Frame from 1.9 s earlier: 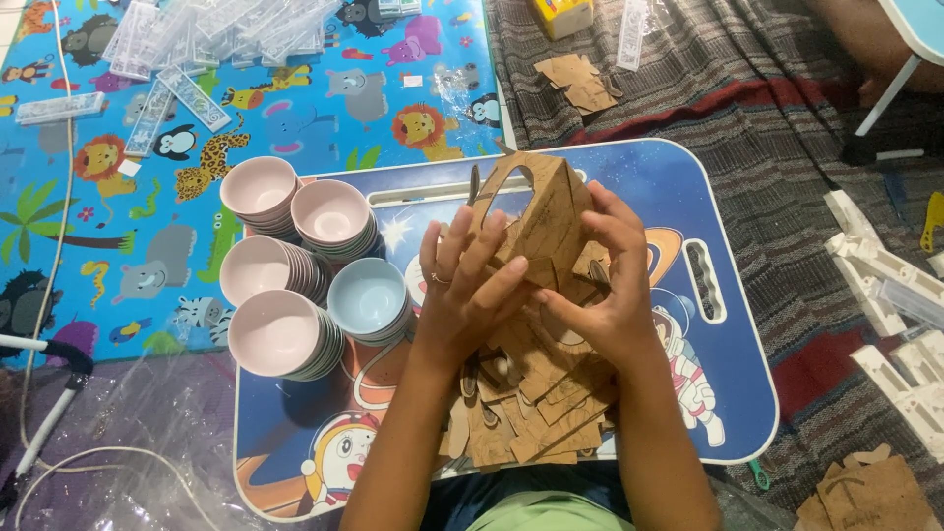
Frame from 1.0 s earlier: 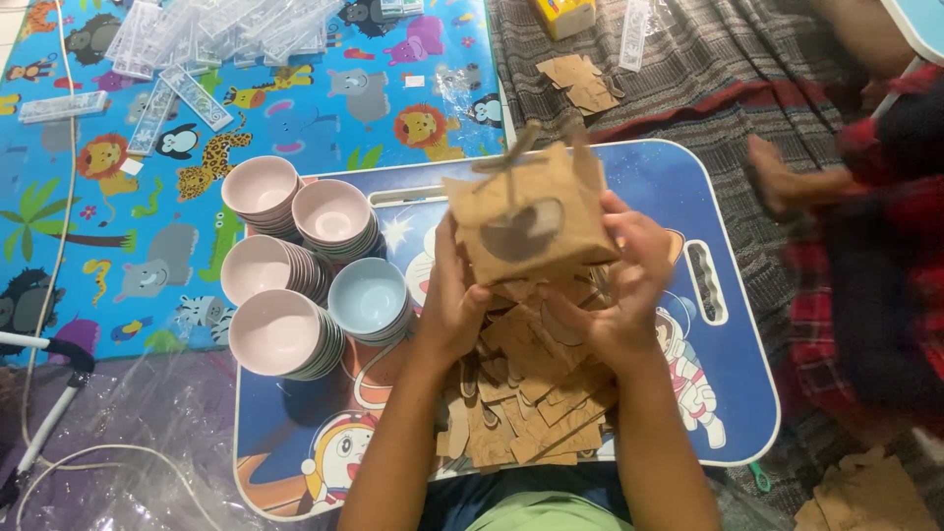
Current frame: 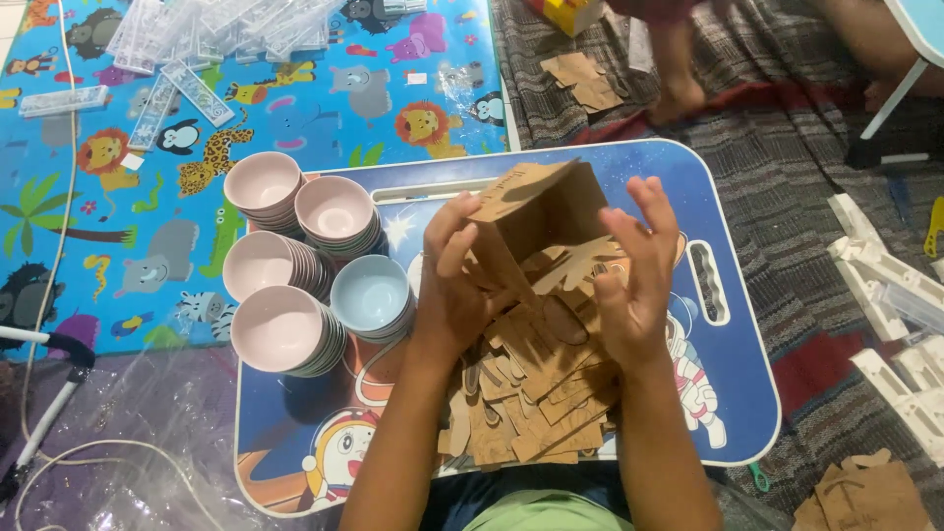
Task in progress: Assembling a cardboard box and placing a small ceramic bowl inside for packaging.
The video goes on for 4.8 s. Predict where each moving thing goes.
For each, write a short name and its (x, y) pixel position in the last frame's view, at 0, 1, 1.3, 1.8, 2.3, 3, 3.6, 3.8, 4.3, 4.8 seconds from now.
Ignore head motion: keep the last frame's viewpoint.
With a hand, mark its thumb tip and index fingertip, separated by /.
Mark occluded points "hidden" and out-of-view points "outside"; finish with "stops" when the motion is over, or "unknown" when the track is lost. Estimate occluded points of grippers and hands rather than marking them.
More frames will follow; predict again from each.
brown cardboard gift box: (537, 229) (526, 211) (526, 218) (525, 220) (524, 220) (509, 215) (535, 229) (536, 230) (530, 221) (538, 217)
light blue ceramic bowl: (370, 294) (370, 294) (370, 294) (368, 296) (359, 302) (577, 191) (550, 228) (531, 238) (523, 230) (536, 225)
left hand: (532, 265)/(477, 228) (518, 265)/(459, 196) (538, 278)/(464, 197) (538, 274)/(461, 190) (535, 273)/(458, 190) (510, 261)/(449, 200) (520, 267)/(487, 216) (520, 269)/(491, 221) (534, 287)/(437, 197) (514, 285)/(466, 213)
right hand: (602, 277)/(603, 211) (448, 360)/(419, 346) (365, 343)/(350, 323) (376, 338)/(365, 333) (382, 349)/(355, 334) (606, 234)/(590, 231) (578, 257)/(558, 237) (549, 274)/(555, 243) (645, 297)/(649, 164) (543, 287)/(629, 167)

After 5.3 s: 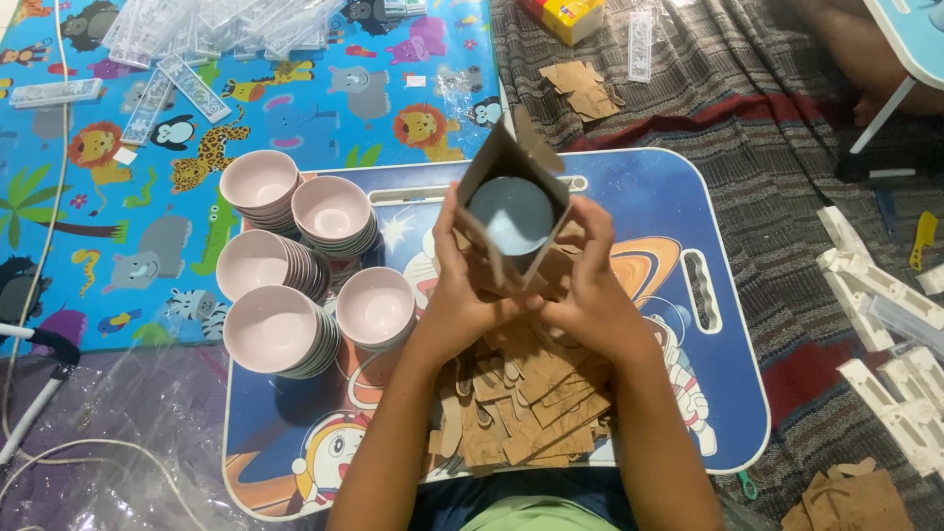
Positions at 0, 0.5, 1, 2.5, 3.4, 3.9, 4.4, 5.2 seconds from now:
brown cardboard gift box: (513, 211) (520, 223) (519, 227) (528, 227) (517, 241) stops
left hand: (541, 308)/(453, 194) (537, 288)/(453, 180) (519, 285)/(452, 178) (489, 239)/(457, 172) (490, 246)/(455, 181) (486, 244)/(443, 181) (480, 240)/(442, 183) (480, 239)/(460, 187)
right hand: (504, 308)/(565, 210) (605, 251)/(591, 217) (532, 281)/(537, 257) (550, 256)/(595, 194) (547, 268)/(548, 231) (552, 263)/(540, 240) (726, 248)/(660, 194) (543, 283)/(562, 200)

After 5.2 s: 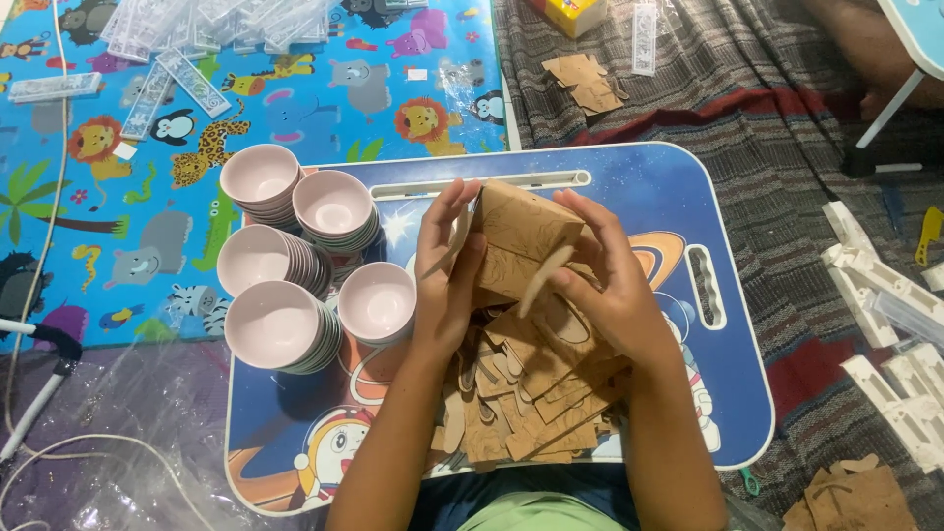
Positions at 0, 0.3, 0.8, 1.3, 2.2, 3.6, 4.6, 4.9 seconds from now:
brown cardboard gift box: (519, 242) (526, 243) (547, 231) (552, 231) (540, 232) (537, 241) (540, 248) (540, 248)
left hand: (481, 235)/(461, 182) (490, 238)/(473, 184) (504, 262)/(497, 186) (497, 254)/(502, 187) (518, 256)/(478, 180) (516, 253)/(482, 205) (529, 275)/(522, 206) (526, 276)/(528, 218)
right hand: (546, 279)/(565, 194) (546, 277)/(563, 202) (582, 242)/(629, 217) (595, 226)/(599, 222) (546, 265)/(579, 213) (595, 239)/(593, 218) (573, 237)/(569, 205) (573, 236)/(567, 210)

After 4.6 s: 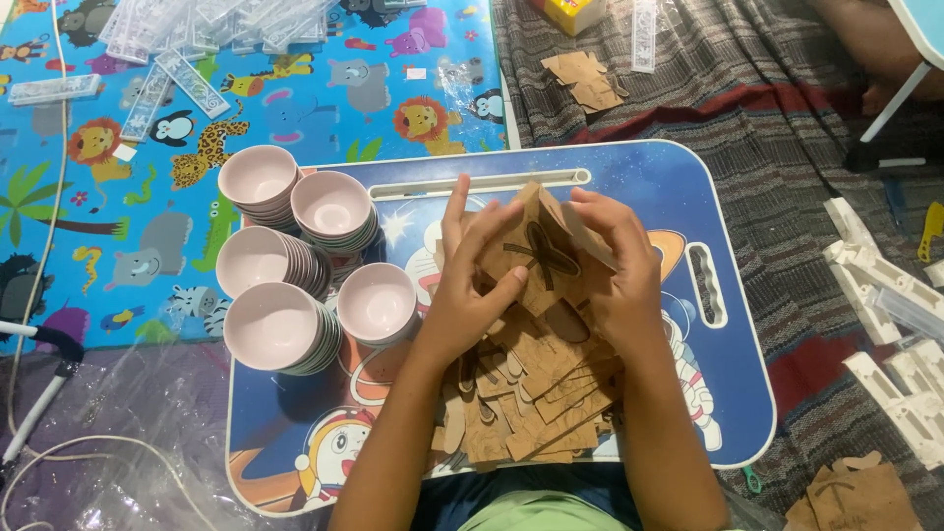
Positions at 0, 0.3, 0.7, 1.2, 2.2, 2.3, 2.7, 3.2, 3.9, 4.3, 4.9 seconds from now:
brown cardboard gift box: (537, 248) (537, 248) (534, 248) (529, 248) (526, 246) (525, 246) (525, 250) (525, 250) (523, 250) (521, 250) (519, 262)
left hand: (526, 274)/(519, 205) (523, 275)/(525, 217) (517, 268)/(514, 248) (507, 253)/(505, 252) (505, 251)/(504, 249) (504, 253)/(504, 249) (514, 263)/(517, 248) (524, 266)/(519, 258) (511, 253)/(506, 252) (499, 246)/(496, 240) (525, 265)/(514, 254)
right hand: (570, 236)/(566, 204) (570, 236)/(564, 209) (555, 248)/(558, 207) (541, 277)/(543, 215) (540, 263)/(535, 244) (539, 262)/(534, 243) (535, 265)/(532, 247) (544, 262)/(536, 250) (557, 266)/(547, 257) (534, 276)/(532, 255) (533, 263)/(531, 254)

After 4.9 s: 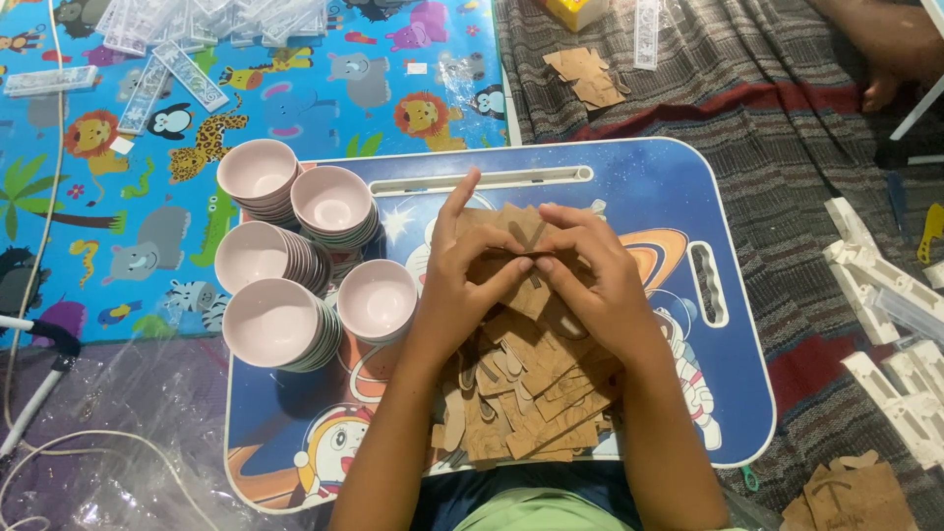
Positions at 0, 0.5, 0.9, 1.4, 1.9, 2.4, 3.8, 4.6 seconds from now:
brown cardboard gift box: (522, 260) (522, 263) (526, 263) (521, 267) (521, 267) (521, 264) (518, 231) (515, 234)
left hand: (528, 262)/(518, 251) (519, 254)/(514, 251) (522, 255)/(518, 250) (508, 249)/(503, 251) (507, 245)/(502, 250) (493, 243)/(493, 229) (515, 245)/(501, 237) (502, 238)/(493, 240)
right hand: (536, 260)/(535, 251) (538, 253)/(524, 236) (546, 247)/(534, 241) (551, 246)/(539, 241) (551, 244)/(539, 240) (547, 246)/(547, 224) (525, 263)/(541, 243) (535, 260)/(542, 262)

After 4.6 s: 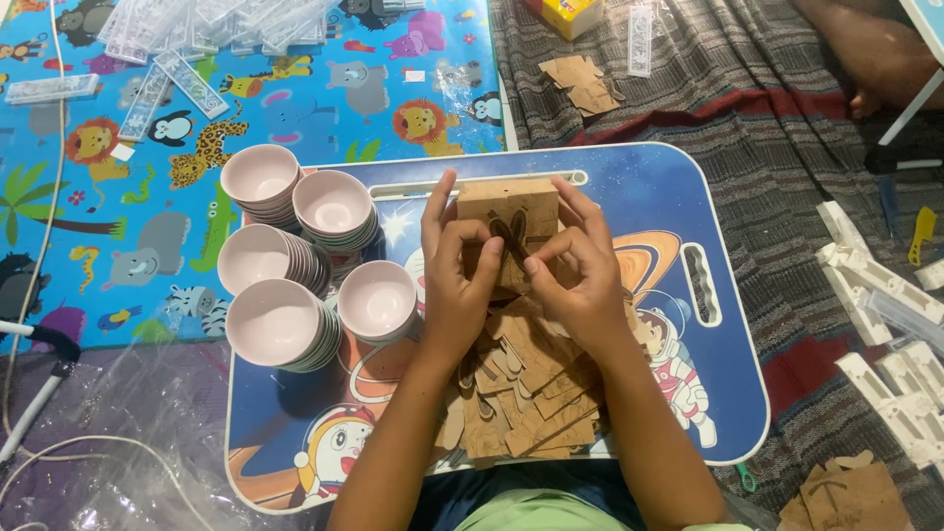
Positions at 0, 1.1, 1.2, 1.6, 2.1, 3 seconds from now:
brown cardboard gift box: (510, 233) (517, 229) (511, 230) (515, 227) (558, 204) (521, 205)
left hand: (498, 237)/(490, 239) (519, 247)/(463, 179) (509, 241)/(462, 182) (502, 234)/(464, 195) (519, 259)/(489, 195) (498, 276)/(462, 185)
right hand: (530, 259)/(537, 260) (530, 263)/(560, 210) (525, 260)/(554, 207) (546, 255)/(583, 181) (564, 257)/(643, 169) (561, 263)/(579, 189)

